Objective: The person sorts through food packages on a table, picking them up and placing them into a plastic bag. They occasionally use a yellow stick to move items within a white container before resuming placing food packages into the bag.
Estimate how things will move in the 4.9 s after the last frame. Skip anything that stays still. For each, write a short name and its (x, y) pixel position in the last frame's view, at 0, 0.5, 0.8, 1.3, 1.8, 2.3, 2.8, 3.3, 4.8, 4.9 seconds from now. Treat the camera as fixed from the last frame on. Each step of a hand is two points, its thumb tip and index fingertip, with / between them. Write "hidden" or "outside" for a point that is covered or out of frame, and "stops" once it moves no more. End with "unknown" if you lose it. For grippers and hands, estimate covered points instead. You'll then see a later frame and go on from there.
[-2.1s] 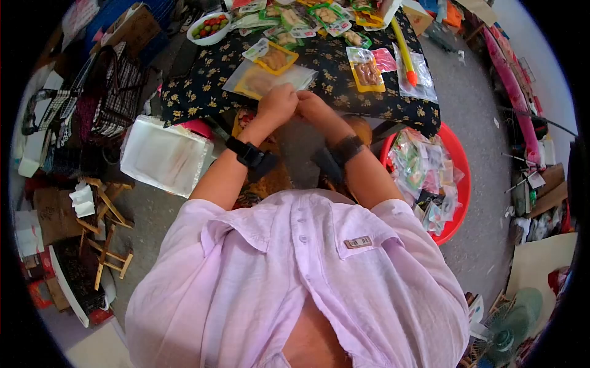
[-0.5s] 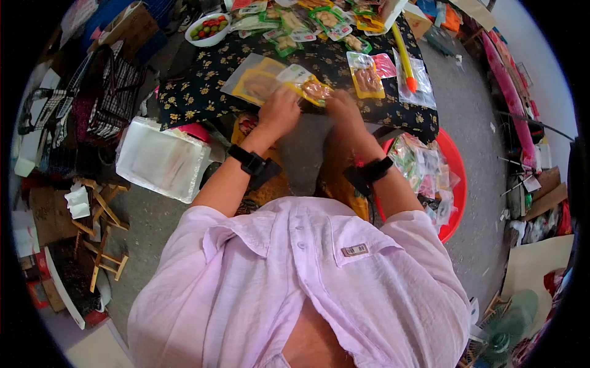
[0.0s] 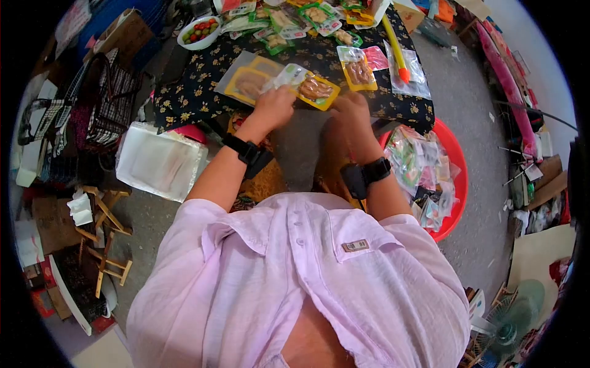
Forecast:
clear plastic bag with yellow packets: (258, 81) (258, 81) (258, 81) (259, 81) (260, 82) (265, 82) (261, 82) (264, 81) (439, 178) (446, 177)
yellow snack packet with white top: (308, 86) (310, 84) (329, 96) (324, 98) (318, 99) (281, 82) (264, 80) (266, 79) (440, 180) hidden
left hand: (287, 104)/(288, 101) (287, 103)/(286, 98) (284, 96)/(282, 95) (284, 94)/(280, 90) (282, 93)/(279, 92) (290, 99)/(288, 94) (288, 105)/(286, 99) (279, 101)/(282, 91) (250, 133)/(248, 124) (250, 133)/(248, 125)
right hand: (338, 101)/(339, 94) (327, 96)/(327, 96) (348, 109)/(344, 105) (345, 113)/(341, 106) (345, 106)/(343, 101) (303, 88)/(300, 88) (289, 91)/(288, 94) (310, 84)/(312, 72) (451, 178)/(452, 178) (455, 183)/(454, 183)

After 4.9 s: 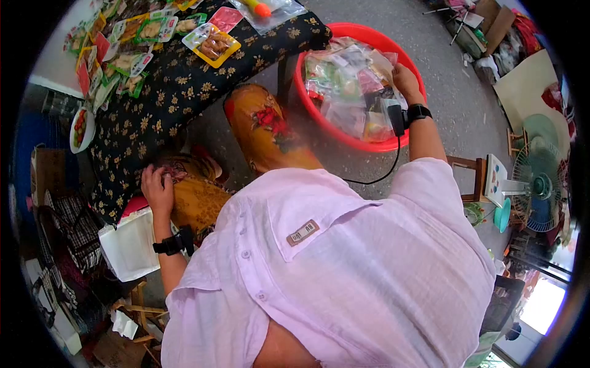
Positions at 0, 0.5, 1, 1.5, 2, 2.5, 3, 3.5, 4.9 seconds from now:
clear plastic bag: hidden hidden hidden (128, 248) (124, 246) (119, 168) (131, 167) (130, 171) (124, 129)
left hand: (166, 175)/(160, 170) (153, 189)/(147, 185) (146, 243)/(137, 244) (143, 242)/(142, 244) (126, 260)/(124, 258) (145, 156)/(147, 158) (149, 151)/(152, 155) (152, 153)/(153, 154) (154, 121)/(153, 123)
right hand: (391, 72)/(391, 73) (302, 99)/(302, 96) (231, 116)/(228, 111) (231, 117)/(227, 113) (225, 115)/(219, 110) (145, 146)/(147, 145) (155, 148)/(157, 148) (151, 147)/(153, 148) (203, 46)/(213, 41)

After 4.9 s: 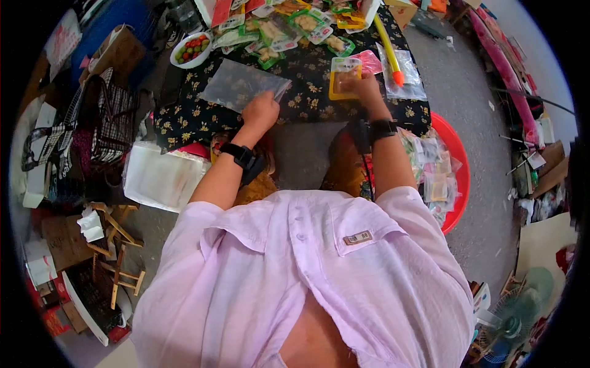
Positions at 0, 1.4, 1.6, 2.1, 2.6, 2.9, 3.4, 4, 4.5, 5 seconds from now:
clear plastic bag: (243, 86) (236, 91) (234, 91) (230, 93) (221, 101) (223, 103) (225, 93) (220, 101) (222, 97) (226, 109)
yellow snack packet with white top: (346, 78) (291, 80) (285, 82) (267, 89) (262, 96) (250, 95) (253, 93) (247, 97) (245, 99) (242, 106)
left hand: (273, 102)/(270, 102) (267, 95)/(266, 93) (270, 99)/(266, 95) (269, 99)/(269, 95) (258, 100)/(256, 98) (256, 101)/(256, 98) (258, 103)/(258, 99) (256, 114)/(248, 104) (242, 118)/(235, 113) (249, 134)/(247, 127)
right hand: (348, 76)/(355, 77) (282, 108)/(288, 106) (281, 115)/(278, 110) (287, 97)/(285, 94) (287, 110)/(283, 103) (270, 98)/(269, 94) (273, 96)/(272, 95) (264, 100)/(262, 97) (258, 106)/(254, 100) (262, 111)/(259, 108)

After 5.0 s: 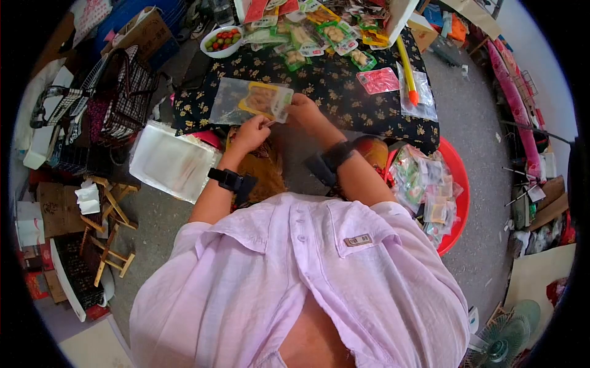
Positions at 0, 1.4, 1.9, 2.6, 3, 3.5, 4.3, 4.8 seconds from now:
clear plastic bag: (249, 101) (265, 90) (268, 88) stops
yellow snack packet with white top: (265, 101) (264, 90) (273, 84) stops
yellow snack packet with white top: hidden hidden hidden (374, 36) (377, 34) (376, 31) (350, 68) (323, 116)
left hand: (269, 129)/(267, 122) (297, 80)/(297, 72) (283, 111)/(278, 107) (284, 111)/(280, 104) (284, 110)/(280, 103) (284, 109)/(280, 103) (280, 106)/(276, 100) (314, 124)/(315, 106)
right hand: (285, 108)/(283, 105) (288, 102)/(284, 99) (293, 108)/(297, 108) (379, 36)/(375, 37) (386, 31)/(380, 32) (379, 33)/(384, 35) (368, 83)/(367, 73) (330, 121)/(327, 115)

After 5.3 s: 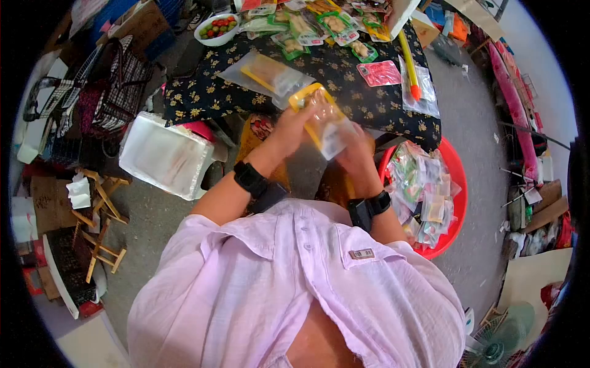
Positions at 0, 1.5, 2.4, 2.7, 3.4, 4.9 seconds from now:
yellow snack packet with white top: (322, 120) (266, 87) (256, 84) stops
yellow snack packet with white top: (379, 32) (379, 32) (379, 32) (378, 29) (372, 62) (276, 78)
left hand: (315, 106)/(318, 99) (289, 100)/(287, 96) (291, 111)/(286, 94) (291, 109)/(286, 92) (290, 110)/(285, 95) (289, 104)/(285, 100)
right hand: (341, 126)/(339, 119) (296, 94)/(294, 94) (378, 39)/(377, 38) (378, 30)/(376, 29) (378, 73)/(374, 66) (295, 111)/(294, 105)

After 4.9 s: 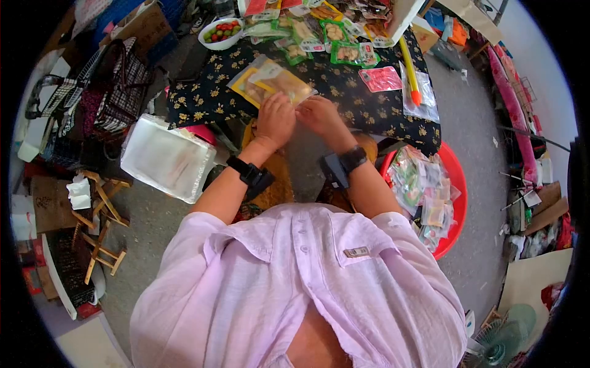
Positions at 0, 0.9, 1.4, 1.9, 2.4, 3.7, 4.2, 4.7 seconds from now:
clear plastic bag: (271, 86) (290, 82) (294, 174) (432, 184) (419, 224) hidden hidden hidden
yellow snack packet with white top: (277, 77) (294, 135) (305, 177) (428, 182) hidden hidden hidden hidden
yellow snack packet with white top: (258, 91) (269, 140) (278, 176) (422, 188) hidden hidden hidden hidden
yellow snack packet with white top: (281, 83) (300, 85) (323, 186) (432, 188) hidden hidden hidden hidden
left hand: (293, 109)/(290, 105) (283, 93)/(285, 88) (303, 145)/(310, 142) (261, 141)/(260, 130) (260, 141)/(258, 128) (186, 146)/(181, 139) (175, 170)/(170, 169) (168, 169)/(168, 167)
right hand: (299, 116)/(298, 110) (311, 96)/(310, 88) (330, 149)/(332, 145) (444, 192)/(446, 191) (423, 219)/(423, 221) (358, 149)/(360, 144) (358, 148)/(360, 143) (355, 147)/(357, 141)

